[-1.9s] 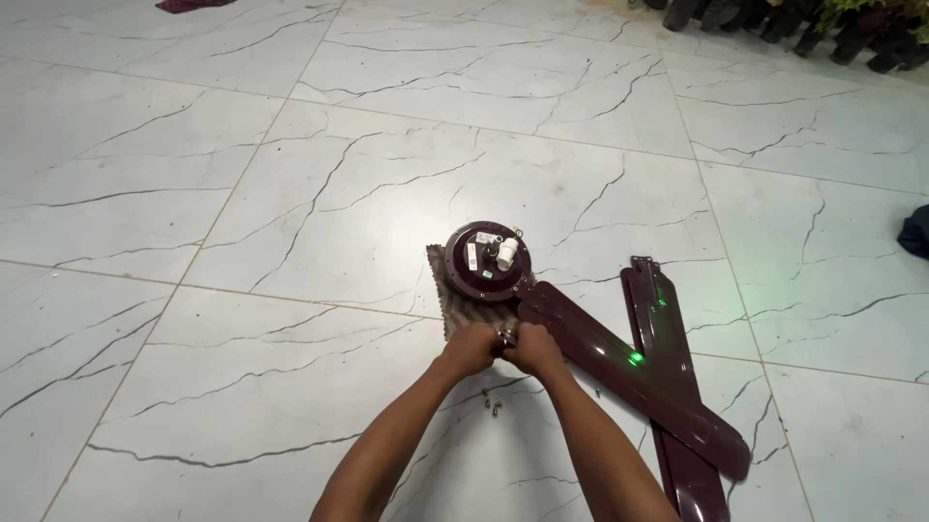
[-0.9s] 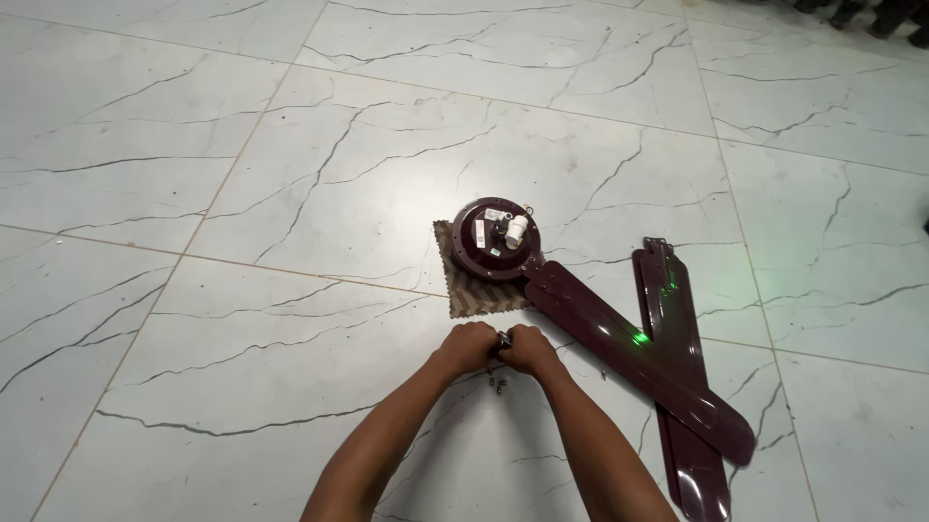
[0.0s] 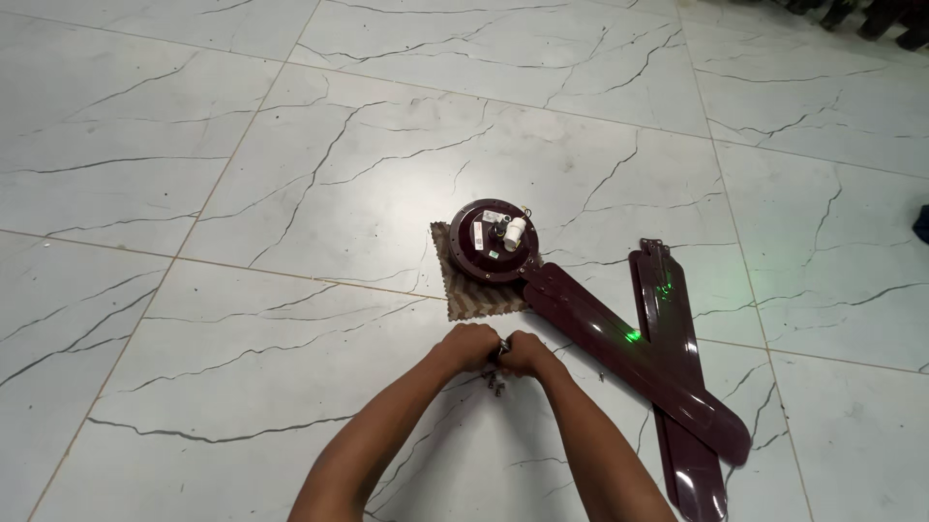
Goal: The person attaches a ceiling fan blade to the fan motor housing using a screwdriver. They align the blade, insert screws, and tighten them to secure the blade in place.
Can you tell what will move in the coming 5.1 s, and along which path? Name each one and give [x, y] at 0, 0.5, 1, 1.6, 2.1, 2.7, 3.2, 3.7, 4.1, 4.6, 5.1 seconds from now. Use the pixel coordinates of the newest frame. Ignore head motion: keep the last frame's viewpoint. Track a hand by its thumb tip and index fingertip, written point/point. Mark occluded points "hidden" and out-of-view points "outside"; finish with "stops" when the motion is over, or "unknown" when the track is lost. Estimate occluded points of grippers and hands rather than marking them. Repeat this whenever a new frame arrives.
red-handled screwdriver: [504, 347] [514, 296] [530, 277] [566, 248] [557, 254] [556, 257] [552, 256] [556, 261] [550, 256] [542, 259] [543, 261]
left hand: [491, 361]/[489, 355] [487, 311]/[492, 310] [496, 293]/[504, 282] [506, 279]/[513, 275] [512, 279]/[517, 276] [520, 276]/[522, 277] [513, 279]/[515, 279] [527, 281]/[529, 277] [529, 270]/[535, 268] [523, 276]/[534, 268] [531, 273]/[542, 263]
right hand: [499, 362]/[505, 366] [515, 315]/[514, 303] [525, 286]/[535, 284] [551, 236]/[556, 262] [540, 247]/[547, 264] [537, 253]/[544, 267] [536, 254]/[543, 264] [540, 260]/[543, 265] [533, 261]/[539, 264] [539, 263]/[542, 279] [541, 267]/[547, 276]

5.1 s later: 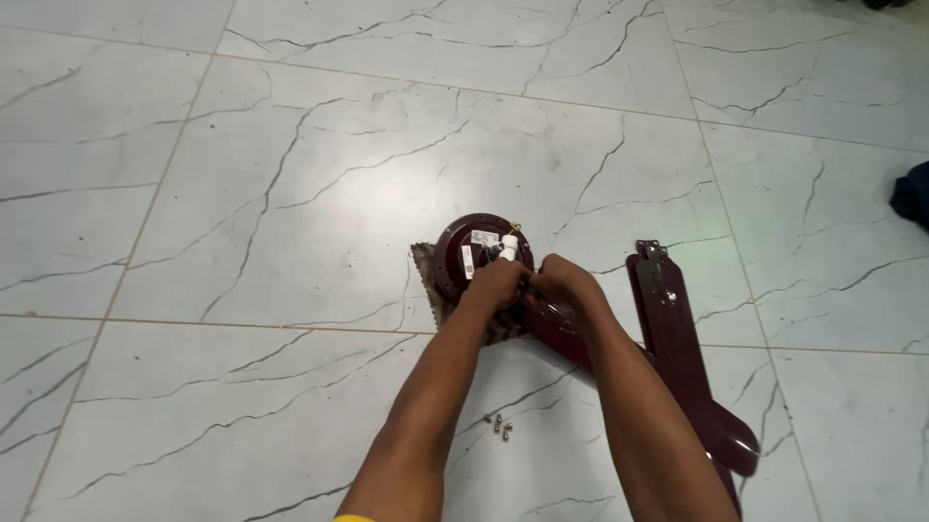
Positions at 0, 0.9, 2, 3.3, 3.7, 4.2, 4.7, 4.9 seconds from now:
right hand: [534, 283]/[541, 293] [526, 285]/[532, 295] [531, 284]/[538, 292] [540, 286]/[545, 277] [532, 285]/[533, 274] [537, 288]/[541, 291] [528, 279]/[534, 274] [528, 282]/[533, 273]

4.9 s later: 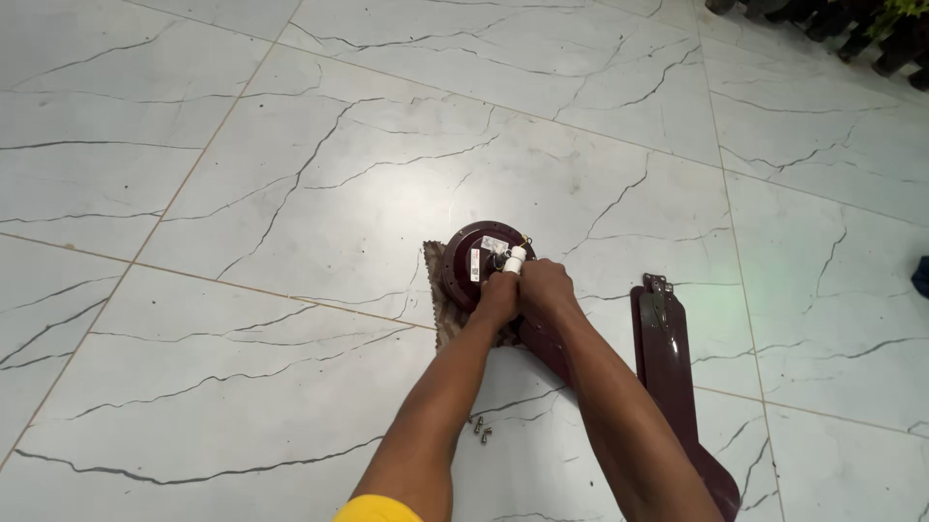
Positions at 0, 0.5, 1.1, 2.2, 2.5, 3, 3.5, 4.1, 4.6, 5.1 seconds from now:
right hand: [519, 292]/[526, 286] [527, 300]/[536, 312] [521, 302]/[530, 294] [529, 302]/[536, 298] [522, 299]/[533, 291] [523, 292]/[524, 291] stops

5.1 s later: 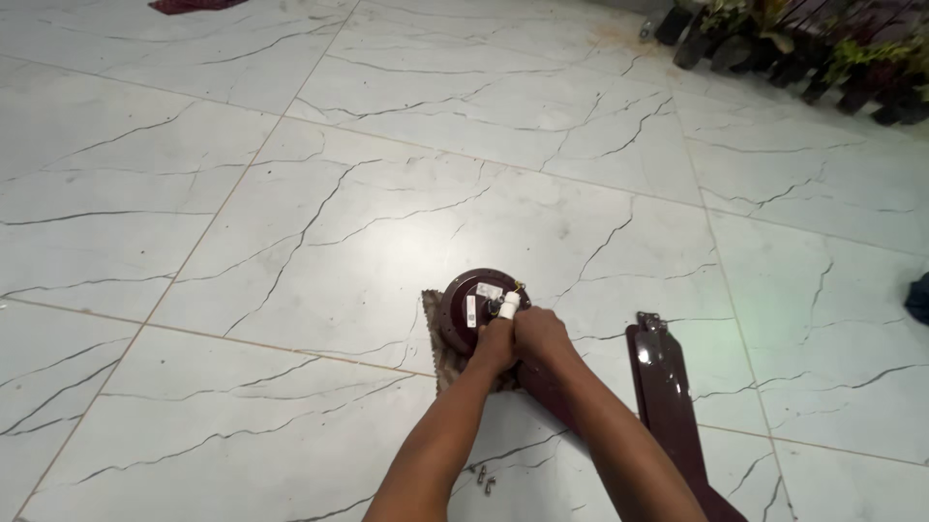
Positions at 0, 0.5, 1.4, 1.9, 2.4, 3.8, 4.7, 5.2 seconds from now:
right hand: [520, 345]/[523, 336] [527, 347]/[535, 339] [527, 347]/[527, 336] [530, 338]/[542, 334] [526, 327]/[532, 327] [526, 339]/[526, 335] [521, 348]/[530, 347] [532, 341]/[536, 345]

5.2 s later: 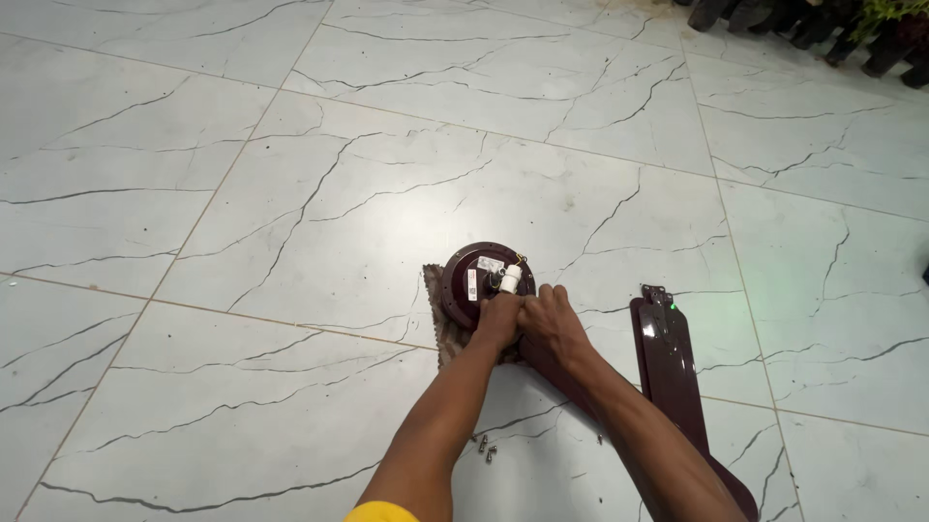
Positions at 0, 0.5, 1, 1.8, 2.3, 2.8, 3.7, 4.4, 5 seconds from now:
left hand: [524, 313]/[527, 312] [523, 317]/[524, 311] [521, 316]/[523, 309] [516, 319]/[520, 314] [517, 316]/[526, 311] [515, 326]/[513, 315] stops
right hand: [533, 315]/[537, 319] [525, 321]/[525, 315] [522, 318]/[530, 307] [523, 321]/[519, 317] [524, 337]/[528, 333] [531, 324]/[531, 322] stops

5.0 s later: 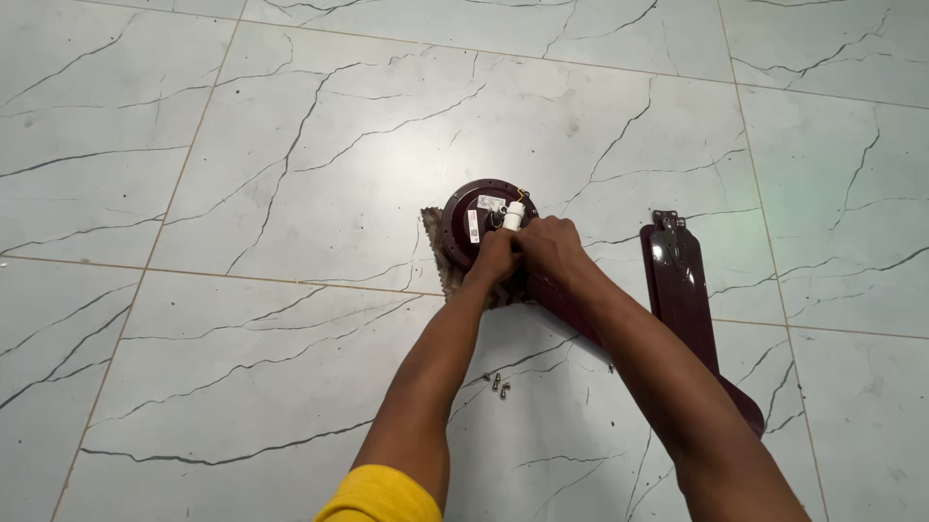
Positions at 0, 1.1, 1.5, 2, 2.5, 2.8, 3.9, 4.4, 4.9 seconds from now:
right hand: [530, 251]/[526, 248] [521, 260]/[529, 250] [523, 257]/[533, 249] [528, 250]/[527, 246] [528, 258]/[540, 257] [531, 257]/[539, 245] [529, 241]/[524, 240] [536, 267]/[532, 259] [534, 253]/[543, 258]

